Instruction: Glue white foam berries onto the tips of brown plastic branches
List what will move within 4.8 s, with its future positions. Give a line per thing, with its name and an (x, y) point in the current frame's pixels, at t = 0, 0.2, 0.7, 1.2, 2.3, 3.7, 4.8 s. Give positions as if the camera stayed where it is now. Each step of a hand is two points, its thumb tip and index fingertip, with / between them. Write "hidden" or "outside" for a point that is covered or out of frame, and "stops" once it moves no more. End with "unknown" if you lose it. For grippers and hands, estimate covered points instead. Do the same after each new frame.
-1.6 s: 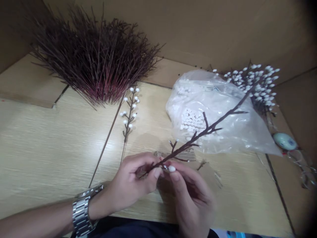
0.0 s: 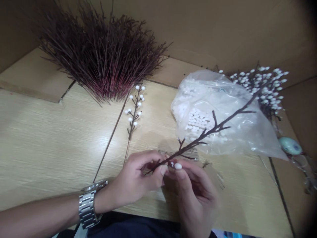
brown plastic branch: (204, 136) (205, 137) (208, 139) (214, 141) (201, 134) (181, 126) (184, 129)
white foam berry: (178, 166) (177, 167) (177, 168) (177, 168) (176, 170) (169, 160) (170, 162)
left hand: (168, 168)/(170, 176) (168, 168)/(168, 180) (168, 170)/(167, 179) (167, 173)/(171, 178) (167, 169)/(168, 178) (164, 160)/(161, 168) (163, 162)/(162, 169)
right hand: (175, 169)/(177, 163) (174, 169)/(175, 164) (174, 170)/(176, 165) (173, 172)/(174, 167) (182, 171)/(191, 152) (214, 177)/(223, 156) (217, 182)/(219, 163)

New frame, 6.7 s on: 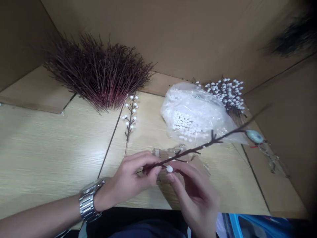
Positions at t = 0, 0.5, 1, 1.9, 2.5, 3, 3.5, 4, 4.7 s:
brown plastic branch: (195, 149) (201, 154) (200, 153) (197, 145) (197, 145) (193, 144) (188, 143) (181, 140) (181, 141)
white foam berry: (169, 169) (168, 166) (168, 165) (167, 161) (167, 161) (169, 168) (168, 171) (166, 166) hidden
left hand: (158, 168)/(163, 168) (159, 167)/(163, 168) (160, 166)/(163, 166) (160, 165)/(164, 166) (160, 166)/(163, 165) (163, 170)/(161, 176) (165, 167)/(160, 176) (163, 163)/(158, 173) (164, 165)/(155, 174)
right hand: (168, 175)/(168, 166) (168, 172)/(168, 166) (167, 169)/(167, 164) (166, 165)/(165, 160) (166, 165)/(165, 159) (169, 169)/(167, 163) (169, 171)/(166, 166) (170, 170)/(166, 164) (170, 173)/(162, 169)

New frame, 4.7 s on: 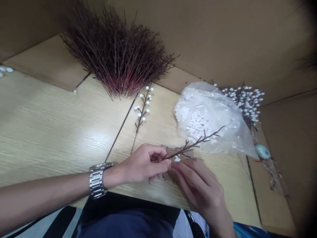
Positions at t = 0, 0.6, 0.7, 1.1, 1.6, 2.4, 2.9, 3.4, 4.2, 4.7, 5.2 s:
brown plastic branch: (197, 143) (197, 145) (197, 145) (197, 144) (198, 140) (190, 131) (187, 126) (188, 128) (184, 127) (183, 124) (182, 120)
white foam berry: hidden hidden hidden hidden hidden (178, 156) (174, 154) (175, 155) (172, 153) (171, 152) (169, 151)
left hand: (174, 163)/(163, 170) (175, 164)/(165, 171) (175, 164)/(165, 171) (175, 164)/(167, 172) (175, 160)/(170, 168) (178, 158)/(170, 164) (173, 156)/(167, 163) (175, 157)/(169, 163) (172, 157)/(166, 161) unknown
right hand: (177, 172)/(172, 166) (183, 174)/(173, 165) (183, 175)/(172, 164) (182, 176)/(171, 166) (197, 219)/(187, 182) (217, 182)/(206, 190) (226, 180)/(211, 193) (238, 180)/(224, 199) (268, 195)/(258, 190) outside/(306, 186) outside

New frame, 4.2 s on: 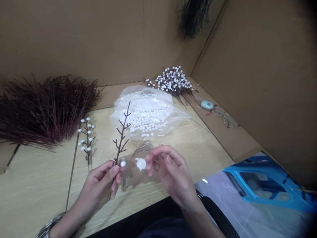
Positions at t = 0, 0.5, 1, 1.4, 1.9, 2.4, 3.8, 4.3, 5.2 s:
brown plastic branch: (122, 136) (120, 134) (117, 132) (130, 139) (145, 151) (144, 154) (139, 158) (130, 163) (132, 151)
white foam berry: (123, 163) (121, 164) (119, 164) (125, 174) (129, 175) (131, 179) (125, 188) (114, 199) (109, 166)
right hand: (165, 155)/(155, 158) (220, 136)/(194, 128) (222, 141)/(210, 147) (168, 126)/(161, 125) (167, 116)/(164, 123) (168, 118)/(165, 123) (160, 124)/(158, 127) (152, 128)/(150, 132) (151, 124)/(151, 128)

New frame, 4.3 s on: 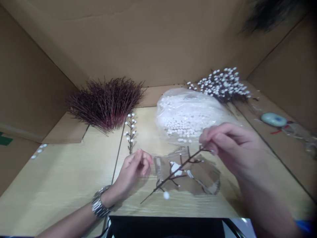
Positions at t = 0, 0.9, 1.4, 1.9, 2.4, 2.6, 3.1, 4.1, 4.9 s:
brown plastic branch: (181, 166) (178, 153) (175, 146) (196, 179) (199, 208) (198, 207) (197, 180) (170, 138) (176, 141)
white foam berry: (166, 195) (155, 161) (151, 157) (159, 175) (170, 200) (170, 201) (159, 174) (151, 158) (152, 161)
white foam berry: hidden hidden hidden hidden hidden hidden hidden (174, 162) (165, 162)
left hand: (142, 150)/(149, 165) (163, 171)/(161, 171) (159, 167)/(156, 170) (168, 183)/(161, 186) (166, 194)/(173, 195) (166, 194)/(172, 194) (164, 179)/(162, 181) (158, 168)/(158, 173) (159, 171)/(156, 176)
right hand: (212, 135)/(207, 140) (209, 130)/(207, 135) (226, 135)/(216, 127) (200, 138)/(195, 138) (186, 125)/(184, 126) (183, 123)/(184, 124) (183, 125)/(181, 129) (175, 164)/(175, 159) (167, 164)/(165, 159)

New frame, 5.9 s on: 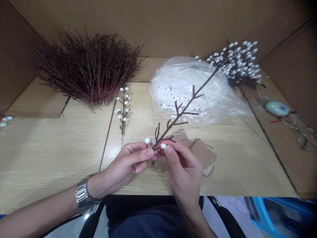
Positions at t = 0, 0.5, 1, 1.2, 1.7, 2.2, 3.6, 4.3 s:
brown plastic branch: (178, 117) (181, 118) (180, 117) (180, 117) (184, 127) (201, 144) hidden (217, 176)
white foam berry: (148, 140) (148, 141) (148, 141) (148, 141) (149, 144) (168, 155) hidden (193, 229)
white foam berry: (163, 145) (162, 144) (161, 144) (161, 144) (163, 148) (181, 154) hidden hidden
left hand: (155, 152)/(154, 157) (155, 152)/(154, 159) (155, 151)/(154, 157) (155, 151)/(154, 158) (158, 155)/(153, 161) (162, 162)/(161, 159) (168, 208)/(162, 171) (177, 182)/(176, 177)
right hand: (166, 147)/(162, 143) (164, 146)/(160, 143) (163, 145)/(160, 143) (163, 146)/(161, 143) (210, 132)/(213, 116) (265, 125)/(263, 129) unknown

